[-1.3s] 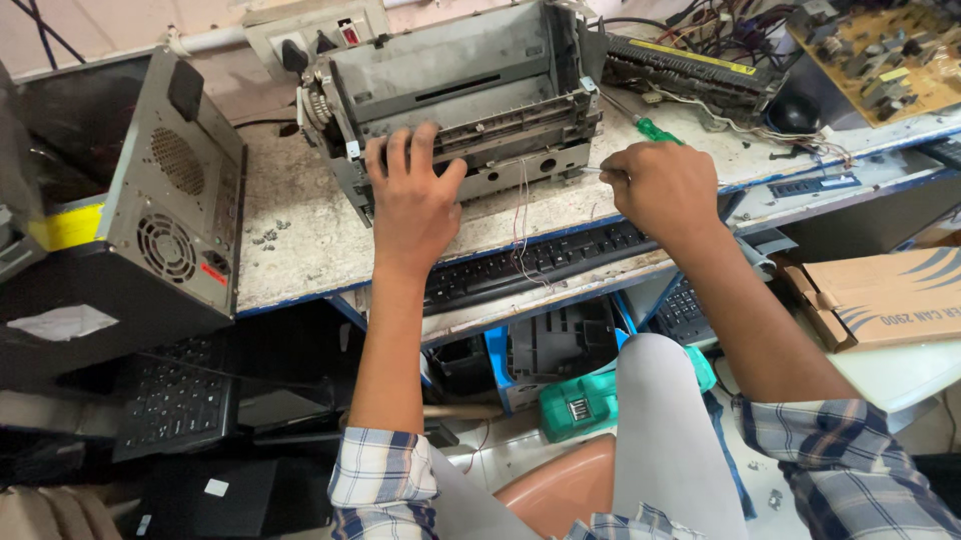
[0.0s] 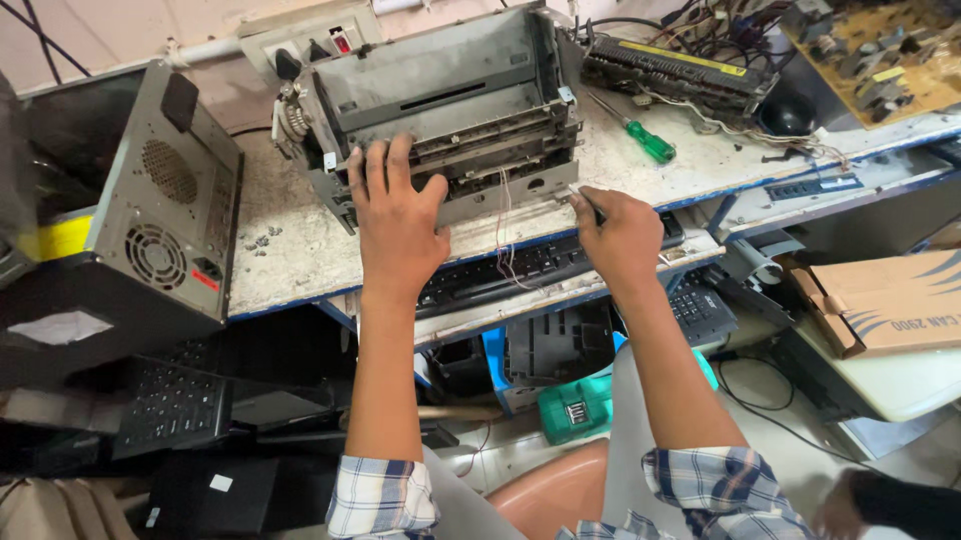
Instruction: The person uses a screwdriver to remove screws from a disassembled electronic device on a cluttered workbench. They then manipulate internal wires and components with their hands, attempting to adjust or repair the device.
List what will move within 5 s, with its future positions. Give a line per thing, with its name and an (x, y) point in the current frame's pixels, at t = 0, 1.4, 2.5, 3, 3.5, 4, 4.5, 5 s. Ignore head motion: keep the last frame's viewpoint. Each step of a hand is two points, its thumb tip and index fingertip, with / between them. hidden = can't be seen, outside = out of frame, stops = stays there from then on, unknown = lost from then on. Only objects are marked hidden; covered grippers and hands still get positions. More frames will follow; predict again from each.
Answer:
flat metal bracket with holes: (488, 193) (477, 215) (416, 289) (281, 316) (277, 239) (298, 228) (300, 245) (300, 245)
slim metal tool: (583, 199) (611, 127) (593, 139) (596, 138) (594, 138) (590, 142) (592, 136) (591, 134)
thin pink and white wires: (503, 235) (503, 235) (503, 235) (503, 235) (503, 235) (503, 235) (519, 181) (490, 187)
left hand: (440, 224)/(436, 199) (443, 230)/(439, 205) (396, 319)/(385, 276) (310, 352)/(263, 346) (303, 246)/(274, 258) (307, 231)/(265, 210) (576, 220)/(574, 204) (498, 217)/(491, 208)
right hand: (575, 197)/(584, 191) (644, 165)/(623, 135) (603, 156)/(598, 150) (603, 157)/(596, 150) (602, 163)/(595, 156) (598, 161)/(591, 156) (593, 163)/(591, 158) (586, 162)/(588, 163)

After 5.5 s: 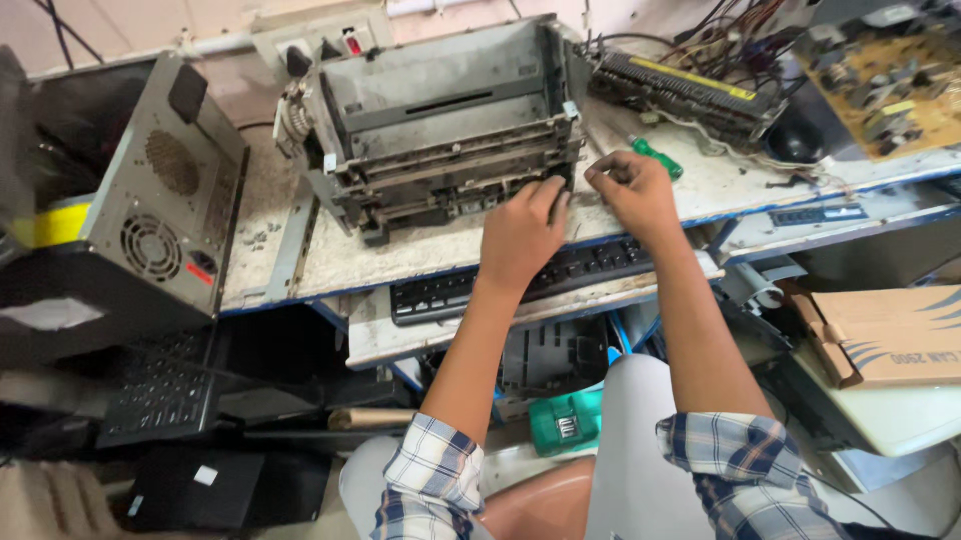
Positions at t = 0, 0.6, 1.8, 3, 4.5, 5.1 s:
small black plastic lever: hidden hidden hidden (575, 198) (569, 206) (524, 180)
left hand: (565, 197)/(561, 180) (557, 187)/(564, 172) (542, 194)/(538, 183) (518, 189)/(516, 183) (525, 193)/(526, 182) (517, 195)/(515, 186)
right hand: (589, 174)/(593, 176) (590, 173)/(595, 176) (591, 176)/(595, 175) (579, 211)/(583, 199) (573, 201)/(578, 190) (529, 182)/(541, 179)

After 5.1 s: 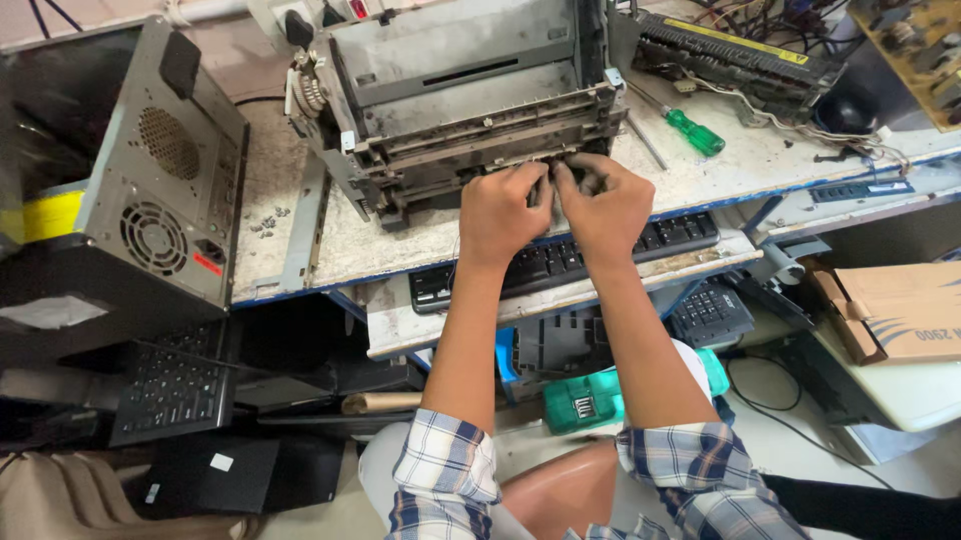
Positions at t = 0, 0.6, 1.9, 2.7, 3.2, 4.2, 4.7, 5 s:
small black plastic lever: (554, 162) (587, 166) (563, 164) (559, 163) (565, 161) stops
left hand: (547, 179)/(545, 168) (547, 179)/(545, 170) (549, 181)/(545, 171) (547, 181)/(545, 168) (545, 184)/(549, 171) (553, 176)/(547, 172) (551, 181)/(556, 162) (566, 172)/(558, 164)
right hand: (560, 164)/(573, 160) (583, 168)/(591, 163) (570, 176)/(573, 176) (585, 177)/(571, 164) (588, 181)/(575, 161) (576, 167)/(574, 158) (586, 169)/(579, 160) (587, 166)/(579, 157)

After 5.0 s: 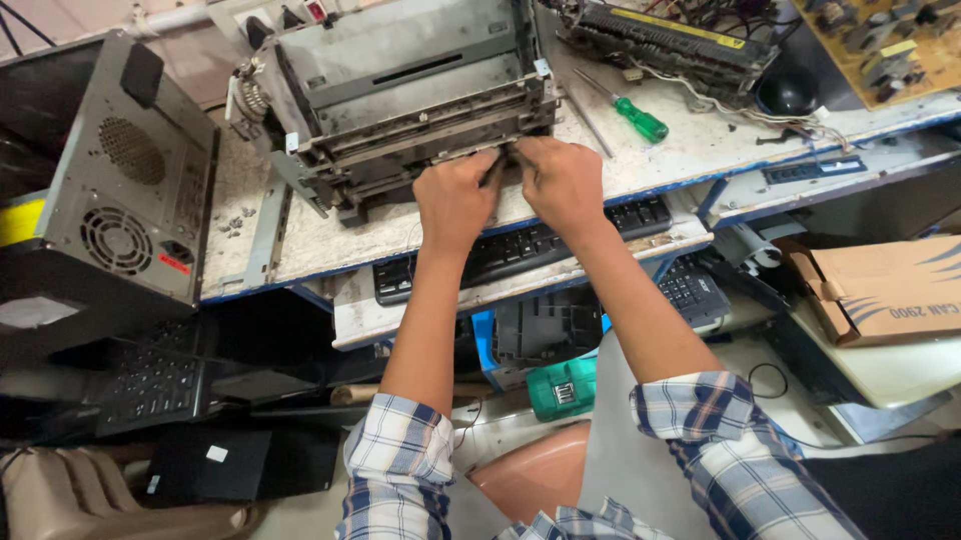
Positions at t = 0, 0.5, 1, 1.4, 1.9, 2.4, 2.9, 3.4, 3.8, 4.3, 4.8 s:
slim metal tool: (590, 127) (577, 114) (566, 112) (567, 116) (577, 119) (577, 119) (577, 119) (576, 113) (576, 108) (575, 103) (585, 124)
small black plastic lever: (509, 150) (545, 178) (545, 178) (545, 178) (545, 178) (541, 170) (544, 152) (539, 157) (556, 185) stops
right hand: (526, 154)/(518, 146) (572, 103)/(571, 98) (556, 125)/(559, 124) (558, 133)/(559, 131) (559, 134)/(555, 133) (536, 166)/(537, 154) (531, 155)/(544, 150) (520, 155)/(547, 152) (569, 138)/(574, 139) (576, 114)/(578, 121) (562, 133)/(572, 126)

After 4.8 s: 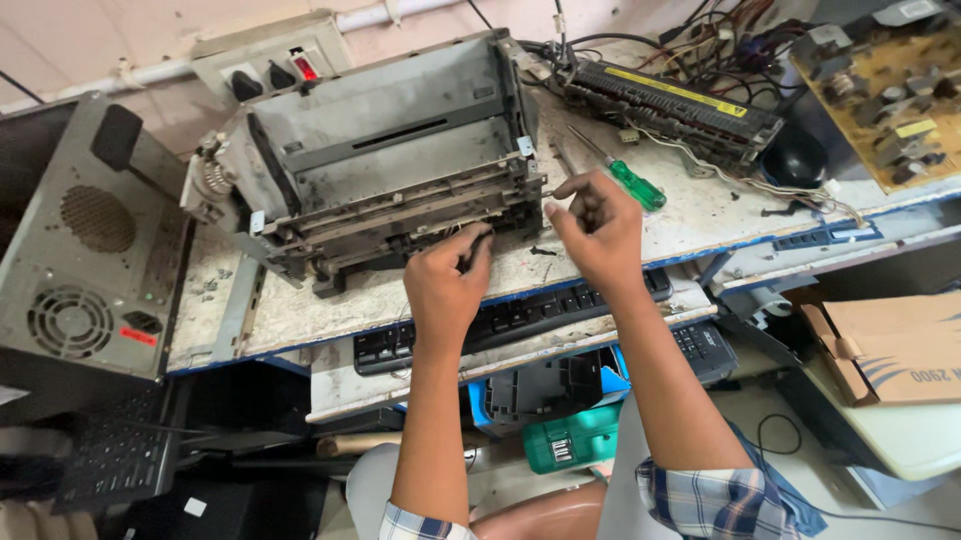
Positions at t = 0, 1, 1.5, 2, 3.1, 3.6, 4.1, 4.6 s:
small black plastic lever: (542, 251) (496, 233) (495, 234) (489, 231) (498, 221) (493, 238) stops
left hand: (487, 240)/(481, 222) (458, 253)/(465, 243) (450, 253)/(456, 240) (451, 250)/(451, 235) (473, 247)/(470, 234) (481, 251)/(488, 233) stops
right hand: (550, 206)/(560, 199) (494, 232)/(504, 226) (495, 231)/(505, 229) (494, 234)/(500, 218) (495, 228)/(506, 221) (492, 243)/(500, 233) stops

